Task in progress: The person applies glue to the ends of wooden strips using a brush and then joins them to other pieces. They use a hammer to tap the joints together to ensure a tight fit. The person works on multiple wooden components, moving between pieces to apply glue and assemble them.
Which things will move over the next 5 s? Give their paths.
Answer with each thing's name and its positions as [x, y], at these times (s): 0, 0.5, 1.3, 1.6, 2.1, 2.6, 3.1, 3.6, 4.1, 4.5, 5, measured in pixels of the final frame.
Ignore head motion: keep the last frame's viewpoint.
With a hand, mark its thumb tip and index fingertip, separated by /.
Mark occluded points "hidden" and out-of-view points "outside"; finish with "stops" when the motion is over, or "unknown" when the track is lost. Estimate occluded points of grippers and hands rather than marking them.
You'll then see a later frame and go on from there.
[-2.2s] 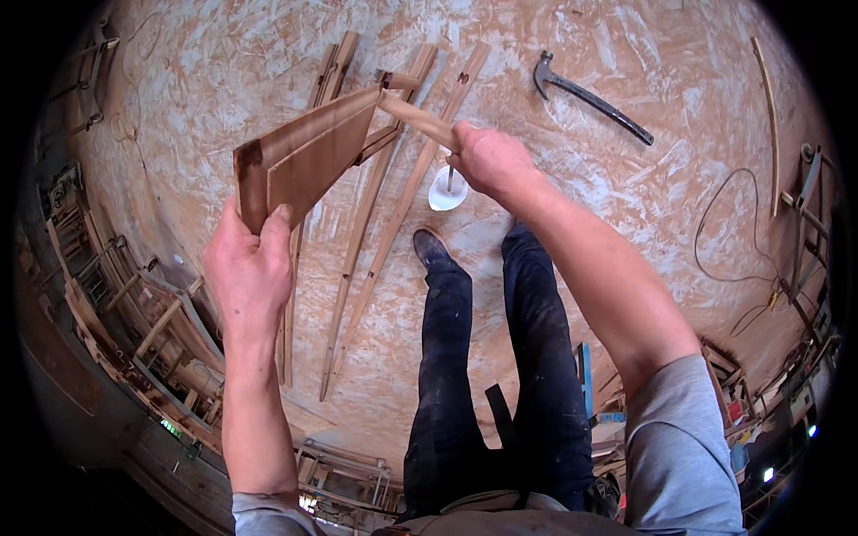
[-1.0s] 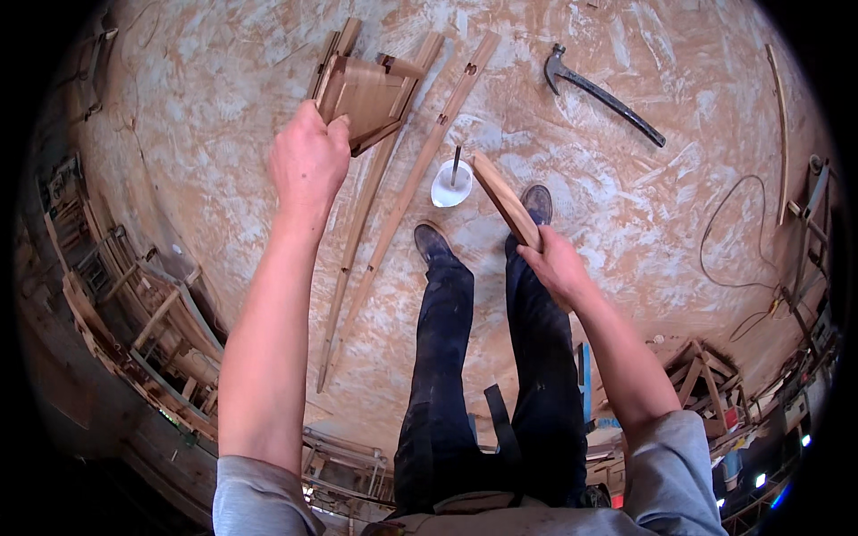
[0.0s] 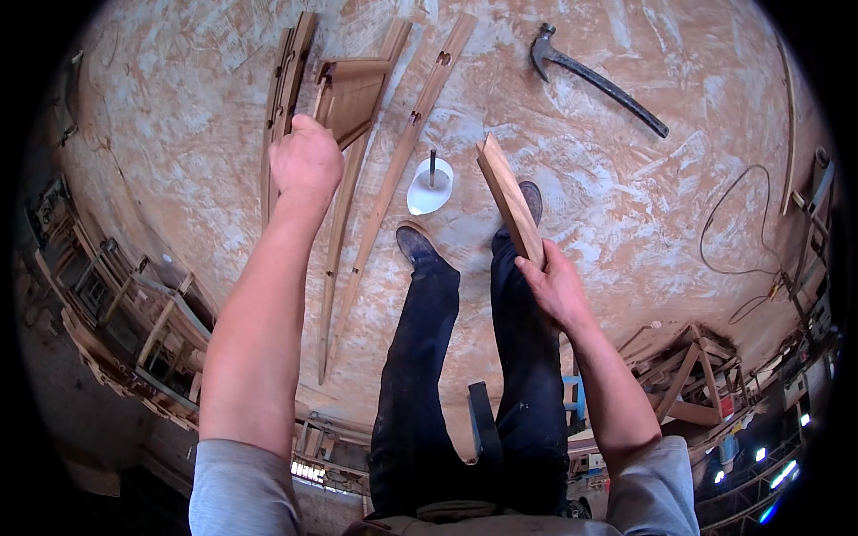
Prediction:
flat wooden panel: [347, 102] [349, 99] [358, 100] [353, 109] [353, 111] [351, 113] [344, 125] stops
short grooved wooden rail: [520, 221] [404, 154] [358, 141] [386, 65] [401, 70] [454, 100] [414, 242] [412, 434] [440, 460] [496, 446] [344, 317]
left hand: [324, 131]/[304, 136] [328, 143]/[312, 151] [320, 153]/[318, 161] [329, 145]/[319, 157] [332, 144]/[319, 155] [331, 153]/[314, 158] [440, 296]/[425, 262] [411, 450]/[398, 425] [434, 486]/[424, 468] [504, 466]/[498, 449] [373, 328]/[355, 323]
right hand: [522, 261]/[536, 249] [450, 236]/[465, 197] [408, 186]/[418, 154] [420, 131]/[444, 103] [437, 102]/[451, 82] [463, 160]/[485, 139] [427, 341]/[439, 305] [516, 435]/[533, 412] [565, 486]/[563, 478] [648, 394]/[651, 382] [456, 170]/[464, 165]

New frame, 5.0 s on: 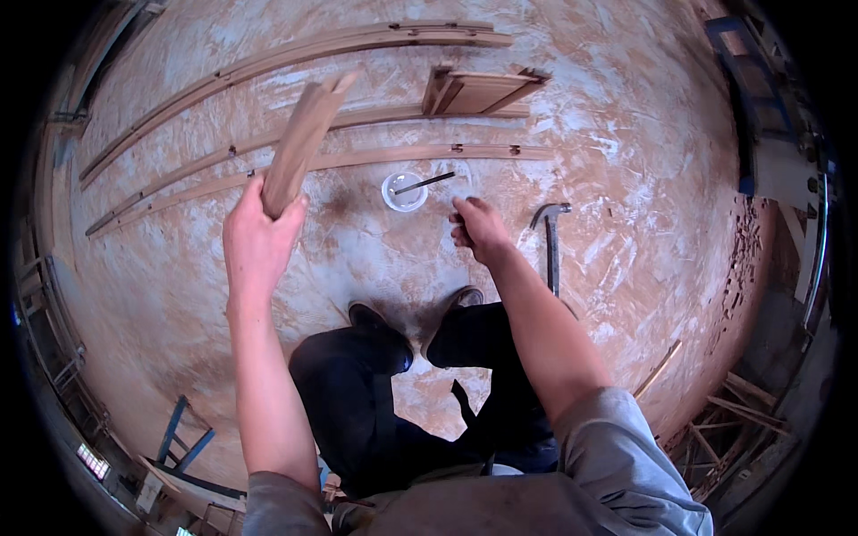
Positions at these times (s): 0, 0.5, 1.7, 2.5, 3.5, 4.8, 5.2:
short grooved wooden rail: [290, 161] [312, 205] [307, 180] stops
thin dark glue brush: [425, 182] [422, 184] [449, 190] [411, 191] [417, 182] [420, 200] [436, 177]
left hand: [302, 201]/[278, 181] [313, 218]/[305, 194] [306, 198]/[298, 174] [310, 194]/[301, 169] [305, 188]/[307, 156] [296, 192]/[302, 159] [298, 192]/[311, 163]
right hand: [457, 200]/[454, 205] [434, 170]/[433, 177] [486, 198]/[475, 195] [431, 206]/[427, 198] [441, 193]/[434, 184] [431, 198]/[431, 199] [466, 173]/[457, 175]

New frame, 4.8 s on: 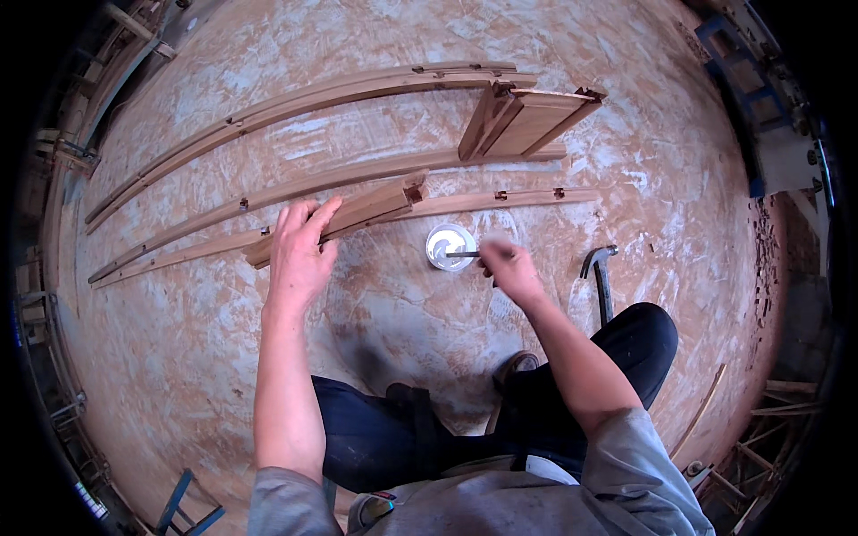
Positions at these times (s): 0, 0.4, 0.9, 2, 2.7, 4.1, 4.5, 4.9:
short grooved wooden rail: [342, 217] [346, 221] [346, 227] [372, 235] [362, 233] stops
thin dark glue brush: [472, 255] [515, 211] [513, 207] [526, 203] [469, 263] [496, 248] [503, 247] [515, 235]
left hand: [328, 242]/[338, 198] [331, 242]/[348, 205] [334, 248]/[347, 210] [381, 247]/[377, 230] [370, 260]/[357, 224] [368, 268]/[362, 240] [364, 267]/[359, 235] [365, 264]/[360, 233]
right hand: [485, 251]/[484, 253] [550, 203]/[537, 209] [542, 200]/[531, 202] [565, 209]/[546, 210] [466, 267]/[467, 261] [515, 276]/[504, 264] [525, 269]/[513, 261] [533, 261]/[521, 252]

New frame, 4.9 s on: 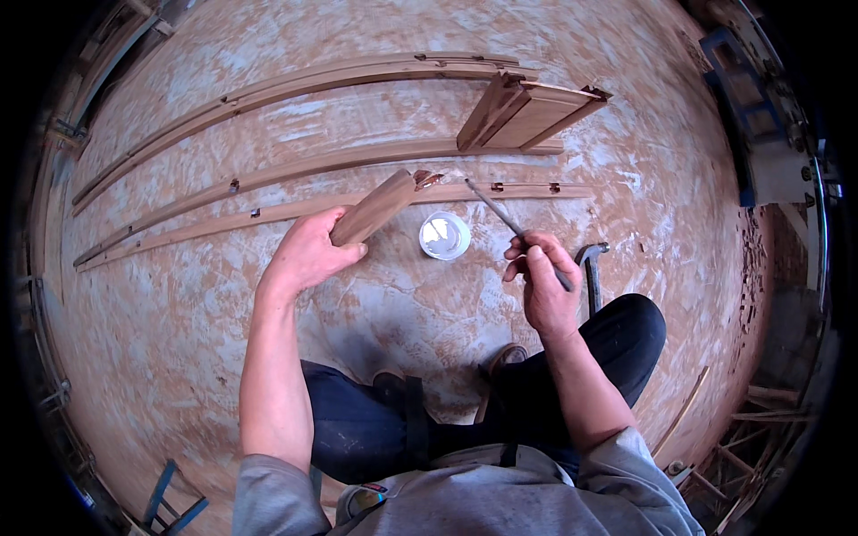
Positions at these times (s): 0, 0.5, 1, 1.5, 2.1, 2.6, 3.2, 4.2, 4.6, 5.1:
short grooved wooden rail: [357, 224] [285, 212] [286, 211] [285, 205] [281, 210] [283, 213] [283, 213] [283, 211] [287, 200] [294, 201]
thin dark glue brush: [513, 226] [461, 246] [484, 239] [470, 245] [476, 238] [468, 238] [481, 243] [490, 238] [455, 251] [494, 239]
left hand: [359, 250]/[354, 218] [261, 176]/[268, 176] [247, 187]/[256, 187] [247, 175]/[254, 181] [236, 180]/[247, 186] [237, 182]/[247, 187] [235, 184]/[247, 190] [228, 192]/[245, 191] [237, 190]/[247, 185] [265, 177]/[269, 178]
right hand: [530, 253]/[518, 243] [464, 247]/[465, 246] [507, 229]/[497, 238] [516, 234]/[493, 244] [529, 231]/[501, 239] [527, 227]/[498, 236] [530, 244]/[505, 246] [520, 244]/[502, 241] [459, 245]/[459, 250] [541, 234]/[517, 242]

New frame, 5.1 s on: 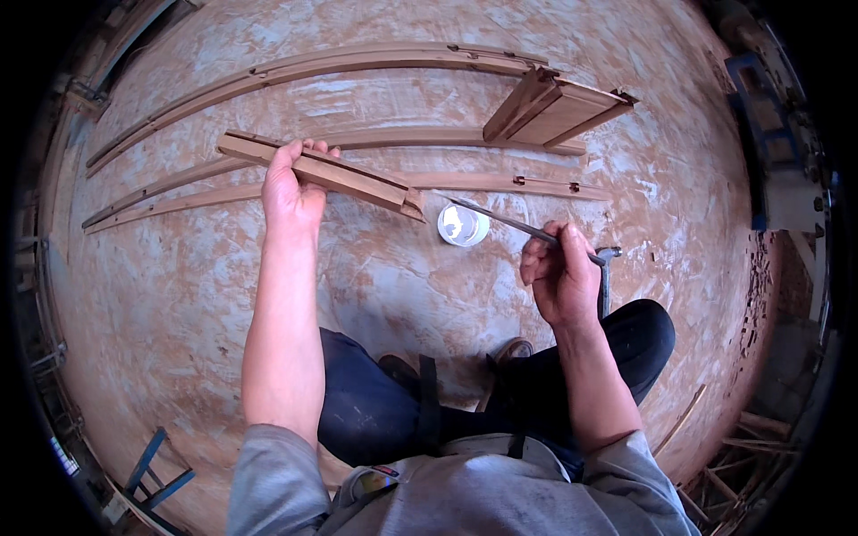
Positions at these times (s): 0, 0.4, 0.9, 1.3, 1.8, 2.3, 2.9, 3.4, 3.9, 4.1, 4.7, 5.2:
thin dark glue brush: [519, 225] [498, 233] [493, 244] [500, 227] [455, 247] [467, 245] [459, 237] [454, 233] [476, 220] [483, 222] [507, 209] [504, 214]
left hand: [296, 143]/[299, 146] [296, 144]/[300, 146] [286, 150]/[289, 146] [287, 152]/[287, 148] [288, 151]/[284, 147] [286, 151]/[281, 148] [286, 148]/[283, 146] [287, 150]/[285, 146] [280, 151]/[279, 147] [278, 151]/[278, 147] [275, 157]/[285, 148] [280, 158]/[294, 148]
right hand: [565, 225]/[541, 230] [520, 245]/[505, 242] [516, 256]/[502, 248] [532, 231]/[512, 225] [460, 264]/[461, 253] [469, 267]/[471, 254] [451, 256]/[451, 243] [442, 258]/[442, 240] [489, 233]/[473, 232] [504, 230]/[482, 232] [551, 225]/[521, 224] [564, 225]/[529, 228]

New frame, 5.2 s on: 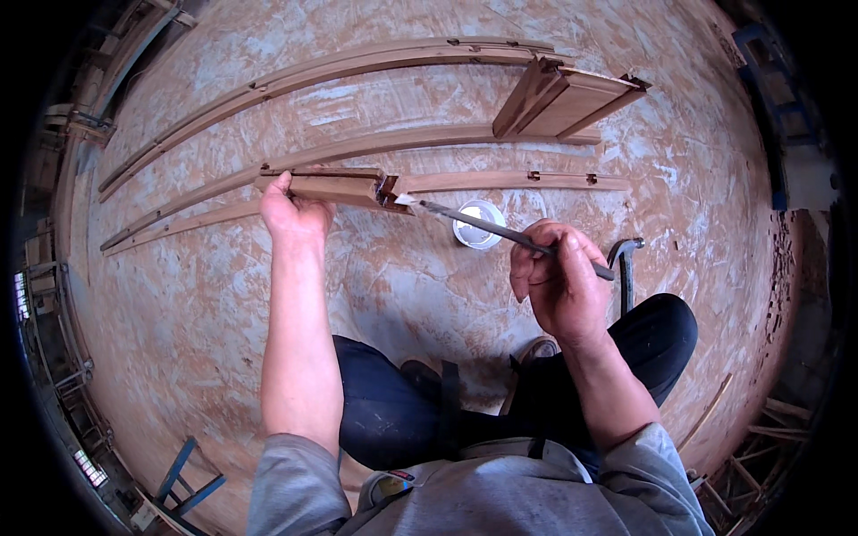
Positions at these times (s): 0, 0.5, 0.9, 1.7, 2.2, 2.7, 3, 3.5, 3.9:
short grooved wooden rail: [326, 188] [321, 171] [313, 164] [307, 200] [105, 435] hidden hidden hidden hidden
black claw hammer: [626, 284] [626, 284] [626, 284] [650, 290] [711, 346] hidden hidden hidden [60, 294]
left hand: [283, 176]/[296, 164] [281, 152]/[292, 146] [312, 147]/[302, 146] [328, 181]/[303, 184] [73, 410]/[91, 411] unknown
right hand: [576, 232]/[539, 238] [527, 217]/[515, 227] [647, 203]/[640, 213] [657, 313]/[661, 317] [716, 371]/[721, 377] [724, 433]/[722, 440] [551, 522]/[584, 509] [185, 337]/[222, 354] [72, 321]/[81, 333]

